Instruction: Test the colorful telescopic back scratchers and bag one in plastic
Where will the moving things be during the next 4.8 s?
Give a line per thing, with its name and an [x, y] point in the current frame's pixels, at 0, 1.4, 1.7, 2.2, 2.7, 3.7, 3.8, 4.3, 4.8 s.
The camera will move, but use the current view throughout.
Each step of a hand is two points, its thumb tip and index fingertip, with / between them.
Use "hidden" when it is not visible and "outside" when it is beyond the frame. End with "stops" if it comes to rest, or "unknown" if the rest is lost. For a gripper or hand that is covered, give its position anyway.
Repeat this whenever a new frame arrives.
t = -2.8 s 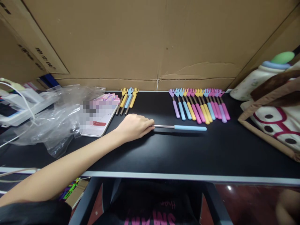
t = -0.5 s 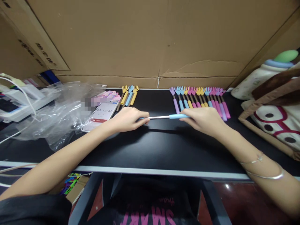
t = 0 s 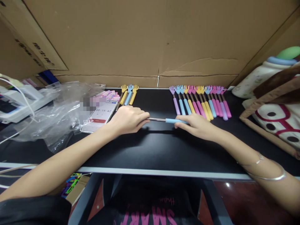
left hand: [149, 119]/[142, 119] [145, 116]/[143, 116] [147, 118]/[143, 118] [152, 123]/[145, 122] [154, 124]/[149, 122] [147, 117]/[142, 117] [148, 118]/[142, 118] [150, 120]/[143, 119] [149, 120]/[148, 119]
right hand: [175, 123]/[177, 128] [180, 119]/[182, 120] [177, 121]/[179, 125] [174, 126]/[179, 134] [177, 123]/[178, 128] [175, 119]/[176, 126] [176, 120]/[176, 128] [176, 122]/[177, 131] [175, 123]/[174, 126]

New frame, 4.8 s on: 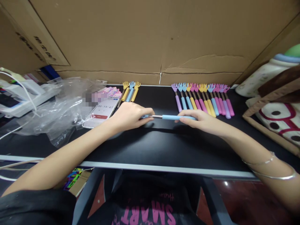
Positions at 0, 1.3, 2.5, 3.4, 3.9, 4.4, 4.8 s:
blue telescopic back scratcher: [164, 117] [168, 108] [168, 110] [172, 123] [175, 101] [174, 102] [172, 101]
left hand: [152, 117]/[150, 116] [150, 104]/[152, 104] [152, 111]/[148, 114] [158, 120]/[154, 120] [122, 101]/[121, 100] [98, 100]/[97, 99] [91, 97]/[91, 98]
right hand: [178, 120]/[176, 124] [189, 103]/[190, 103] [185, 107]/[184, 109] [174, 124]/[173, 123] [219, 108]/[216, 106] [244, 110]/[244, 106] [253, 109]/[248, 107]

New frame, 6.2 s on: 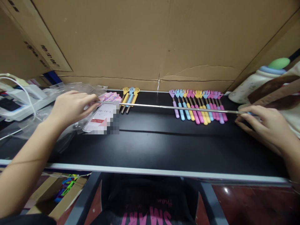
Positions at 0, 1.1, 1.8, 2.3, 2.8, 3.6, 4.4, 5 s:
blue telescopic back scratcher: [168, 108] [165, 105] [168, 116] [170, 118] [167, 116] [167, 121] [164, 106] [163, 109]
left hand: [98, 103]/[95, 102] [88, 99]/[82, 103] [141, 114]/[134, 116] [141, 116]/[136, 114] [141, 115]/[135, 114] [156, 121]/[149, 120] [92, 99]/[89, 103] [86, 102]/[86, 107]
right hand: [240, 115]/[239, 115] [242, 113]/[244, 114] [194, 120]/[198, 120] [199, 121]/[206, 120] [193, 119]/[200, 120] [169, 123]/[173, 122] [231, 115]/[234, 112] [233, 118]/[236, 116]

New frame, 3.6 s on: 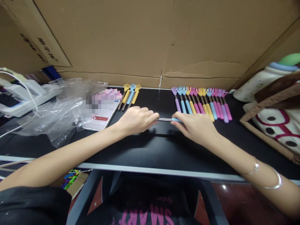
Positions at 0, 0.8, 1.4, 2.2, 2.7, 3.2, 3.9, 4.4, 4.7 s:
blue telescopic back scratcher: [170, 119] [167, 104] [165, 107] [175, 112] [170, 120] [174, 104] [170, 107] [169, 109] [168, 111]
left hand: [158, 120]/[151, 119] [92, 96]/[89, 100] [86, 99]/[86, 104] [147, 110]/[141, 111] [162, 117]/[156, 120] [125, 101]/[117, 102] [91, 101]/[84, 101] [93, 103]/[90, 107] [106, 102]/[103, 105]
right hand: [171, 121]/[176, 121] [236, 114]/[239, 111] [238, 118]/[241, 116] [189, 114]/[192, 117] [170, 120]/[176, 122] [220, 112]/[222, 110] [247, 118]/[248, 118] [236, 119]/[239, 117] [216, 117]/[217, 117]

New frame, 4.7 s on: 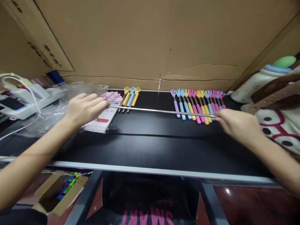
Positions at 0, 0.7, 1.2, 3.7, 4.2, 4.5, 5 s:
blue telescopic back scratcher: [166, 112] [174, 119] [166, 126] [164, 134] [164, 137] [164, 137] [168, 130]
left hand: [107, 104]/[103, 107] [145, 116]/[141, 120] [156, 121]/[154, 126] unknown
right hand: [213, 118]/[214, 118] [179, 120]/[186, 124] [164, 124]/[169, 128] [164, 135]/[165, 137] [164, 139]/[165, 139] [165, 138]/[166, 139] [167, 132]/[170, 131]

